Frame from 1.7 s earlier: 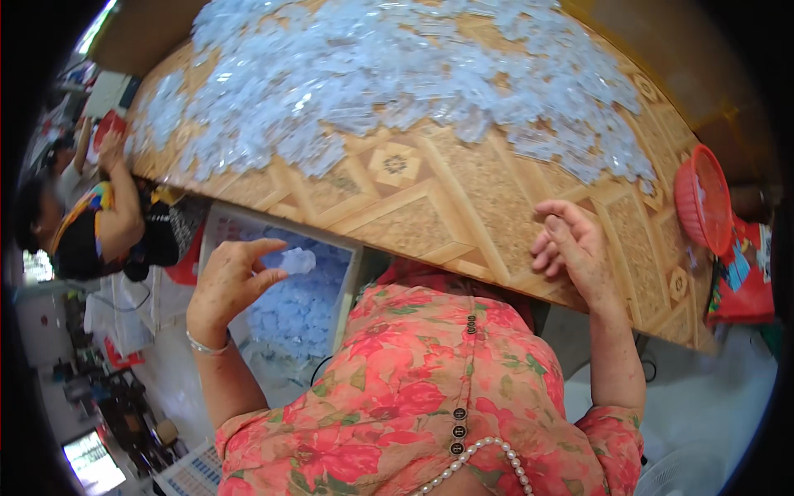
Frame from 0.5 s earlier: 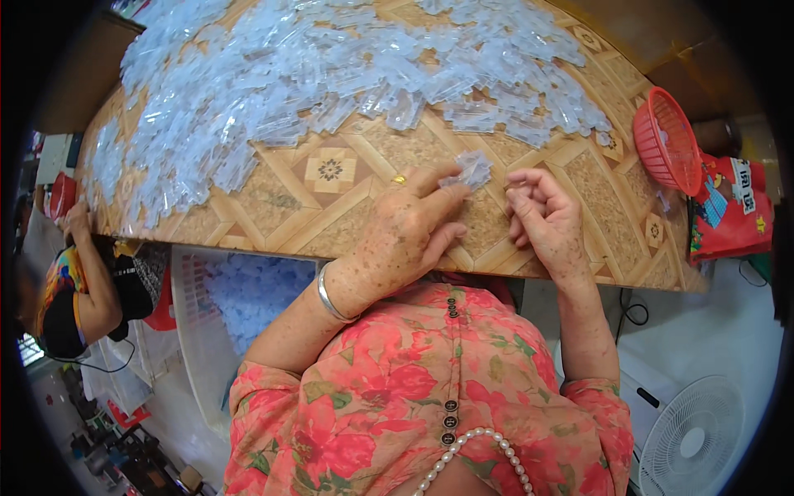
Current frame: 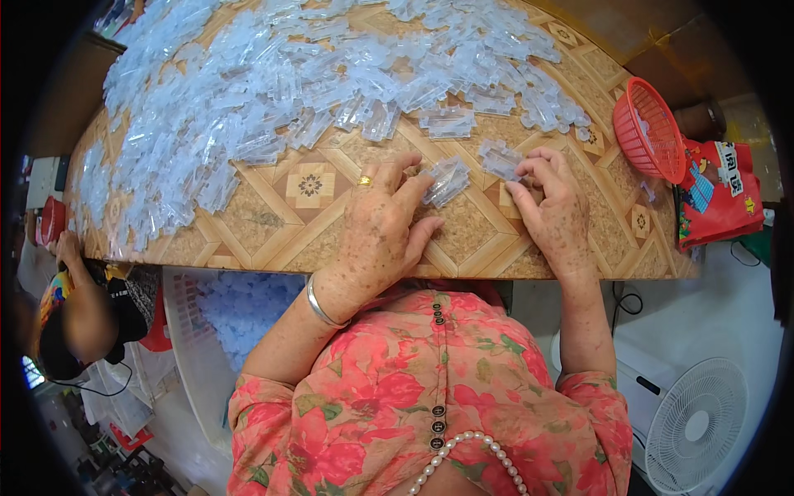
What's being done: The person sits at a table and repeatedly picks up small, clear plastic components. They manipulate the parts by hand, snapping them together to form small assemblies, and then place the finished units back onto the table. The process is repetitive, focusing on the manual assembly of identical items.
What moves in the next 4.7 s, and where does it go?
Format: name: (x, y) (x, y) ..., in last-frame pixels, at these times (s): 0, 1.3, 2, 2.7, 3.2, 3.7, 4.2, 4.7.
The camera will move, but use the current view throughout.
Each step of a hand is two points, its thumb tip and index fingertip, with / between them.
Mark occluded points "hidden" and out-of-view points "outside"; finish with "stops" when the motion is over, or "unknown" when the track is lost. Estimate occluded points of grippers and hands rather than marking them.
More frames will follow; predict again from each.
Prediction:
clear plastic shell half: (501, 159) (503, 176) (501, 148) stops
clear plastic shell half: hidden hidden (221, 176) (232, 186) (451, 210) (506, 195) (505, 172) (492, 157)
left hand: (429, 220)/(432, 177) (436, 214)/(439, 165) (243, 188)/(207, 157) (258, 179)/(229, 147) (467, 235)/(463, 140) (410, 190)/(394, 138) (419, 206)/(411, 151) (429, 217)/(434, 193)
right hand: (512, 186)/(522, 171) (508, 197)/(519, 158) (511, 179)/(511, 142) (493, 194)/(489, 165) (494, 203)/(452, 186) (545, 202)/(484, 172) (542, 179)/(500, 163) (510, 177)/(507, 144)

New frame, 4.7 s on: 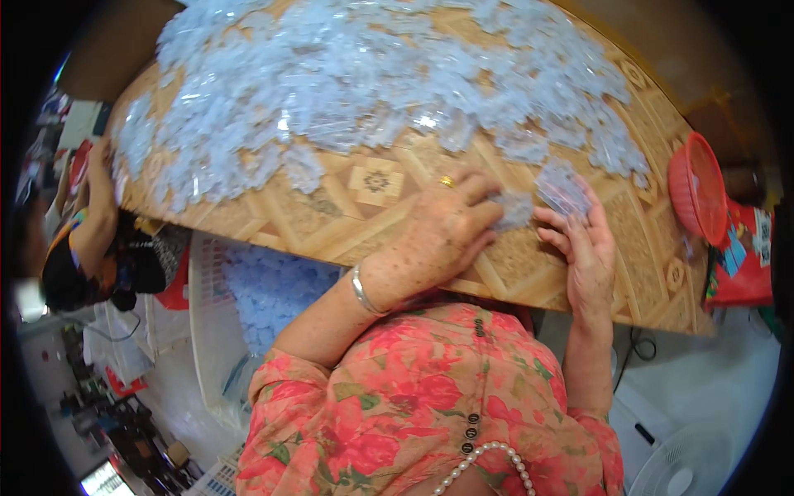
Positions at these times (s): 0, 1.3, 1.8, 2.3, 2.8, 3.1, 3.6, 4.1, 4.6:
clear plastic shell half: (511, 210) (510, 145) (549, 210) (579, 224) (572, 222) (554, 225) (501, 171) hidden hidden
clear plastic shell half: (562, 191) (502, 222) (502, 222) (502, 222) (495, 219) (488, 213) (482, 219) (491, 216) (489, 228)
left hand: (488, 235)/(499, 214) (456, 104)/(508, 132) (513, 190)/(521, 180) (536, 199)/(547, 178) (487, 236)/(487, 196) (481, 230)/(480, 190) (483, 199)/(486, 134) (489, 226)/(496, 177) (484, 255)/(504, 201)
right hand: (571, 211)/(571, 178) (539, 221)/(542, 183) (558, 230)/(553, 199) (608, 244)/(563, 190) (593, 247)/(553, 181) (547, 255)/(545, 186) (528, 183)/(510, 156) (500, 31)/(515, 18) (500, 27)/(512, 24)

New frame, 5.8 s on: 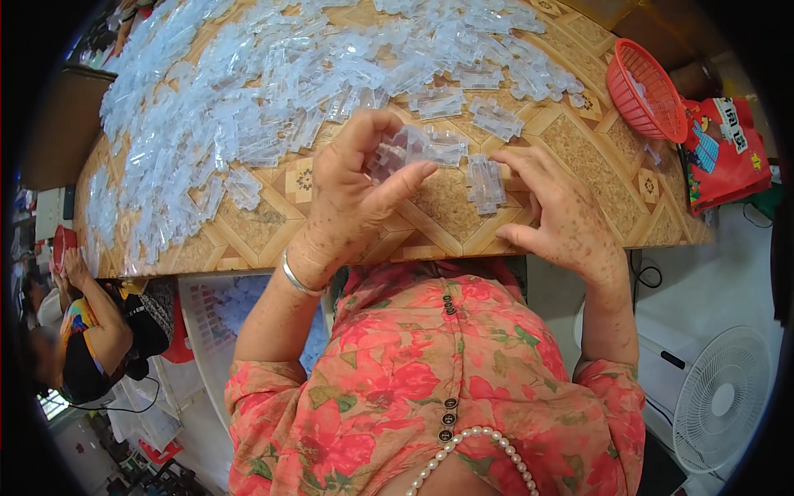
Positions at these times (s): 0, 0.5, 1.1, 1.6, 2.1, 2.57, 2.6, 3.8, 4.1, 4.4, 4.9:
clear plastic shell half: (395, 155) (438, 158) (477, 176) (481, 186) (486, 182) (497, 172) (497, 173) (469, 200) stops
clear plastic shell half with round hole: (485, 184) (498, 169) (485, 173) (486, 184) (490, 181) (498, 169) (498, 169) (472, 199) stops
small round clear plastic cap: (577, 100) (577, 100) (577, 100) (577, 100) (577, 100) (577, 100) (577, 100) (577, 100) (578, 108) (573, 129) (562, 172)
left hand: (423, 167)/(407, 134) (403, 130)/(441, 133) (464, 158)/(477, 141) (478, 181)/(490, 145) (480, 172)/(496, 148) (497, 186)/(504, 149) (498, 193)/(504, 151) (458, 219)/(461, 184) (459, 217)/(460, 181) (459, 220)/(460, 174) (458, 218)/(462, 174)
right hand: (508, 226)/(499, 153) (488, 212)/(503, 145) (462, 224)/(495, 137) (467, 231)/(497, 144) (462, 223)/(499, 135) (458, 209)/(511, 138) (459, 209)/(512, 139) (528, 155)/(539, 131) (573, 113)/(576, 102) (554, 159)/(547, 151) (558, 185)/(553, 160)

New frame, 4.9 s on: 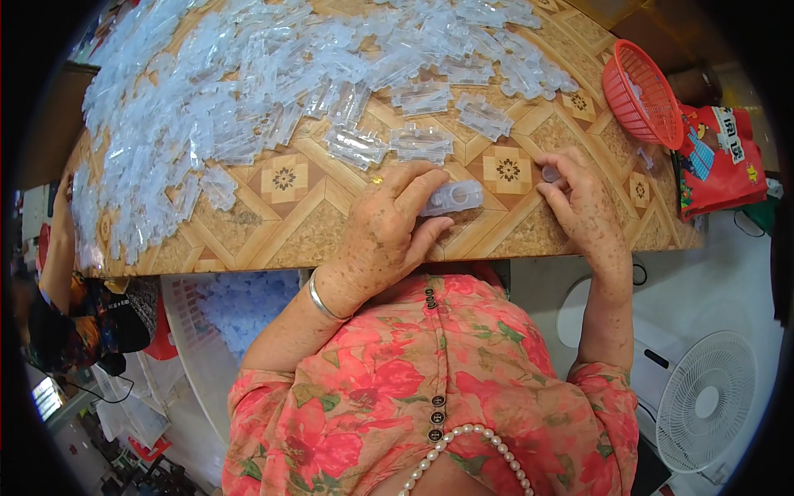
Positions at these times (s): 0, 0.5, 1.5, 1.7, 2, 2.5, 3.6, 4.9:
left hand: (440, 219)/(444, 175) (463, 223)/(465, 178) (447, 217)/(448, 184) (447, 217)/(447, 177) (444, 218)/(442, 177) (448, 217)/(449, 181) (457, 203)/(463, 185) (385, 190)/(428, 169)
right hand: (546, 186)/(541, 160) (517, 208)/(523, 165) (547, 185)/(556, 158) (542, 189)/(546, 170) (476, 214)/(480, 187) (461, 210)/(463, 186) (463, 191)/(460, 193) (468, 189)/(458, 161)

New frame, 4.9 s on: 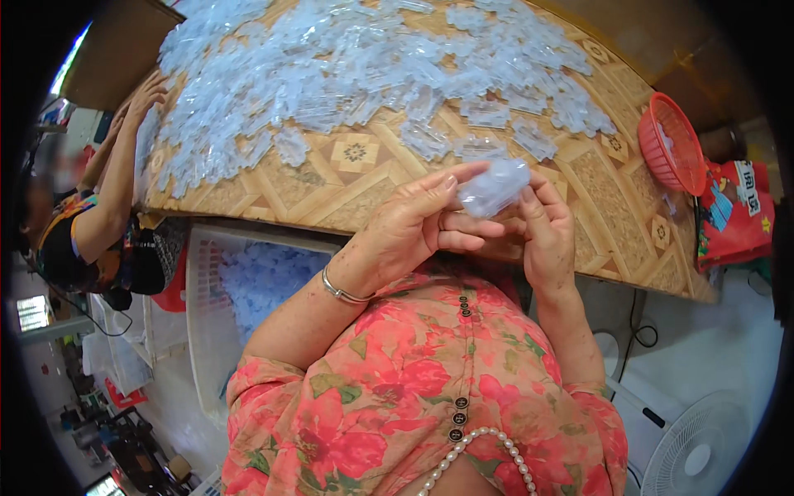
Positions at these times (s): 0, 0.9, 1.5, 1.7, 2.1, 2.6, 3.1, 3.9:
clear plastic shell half: (494, 187) (528, 189) (522, 189) (527, 202) (532, 195) (524, 213) (527, 208) (525, 179)
clear plastic shell half with round hole: (494, 187) (528, 187) (522, 189) (527, 202) (532, 195) (524, 213) (527, 208) (527, 180)
left hand: (450, 172)/(483, 170) (521, 206)/(535, 160) (507, 197)/(525, 161) (511, 192)/(532, 161) (527, 228)/(531, 161) (517, 234)/(528, 188) (526, 232)/(533, 179) (496, 188)/(502, 161)
right hand: (514, 192)/(508, 171) (551, 194)/(523, 173) (514, 215)/(539, 181) (526, 208)/(531, 178) (533, 205)/(541, 173) (519, 226)/(527, 184) (527, 219)/(539, 152) (525, 199)/(546, 151)

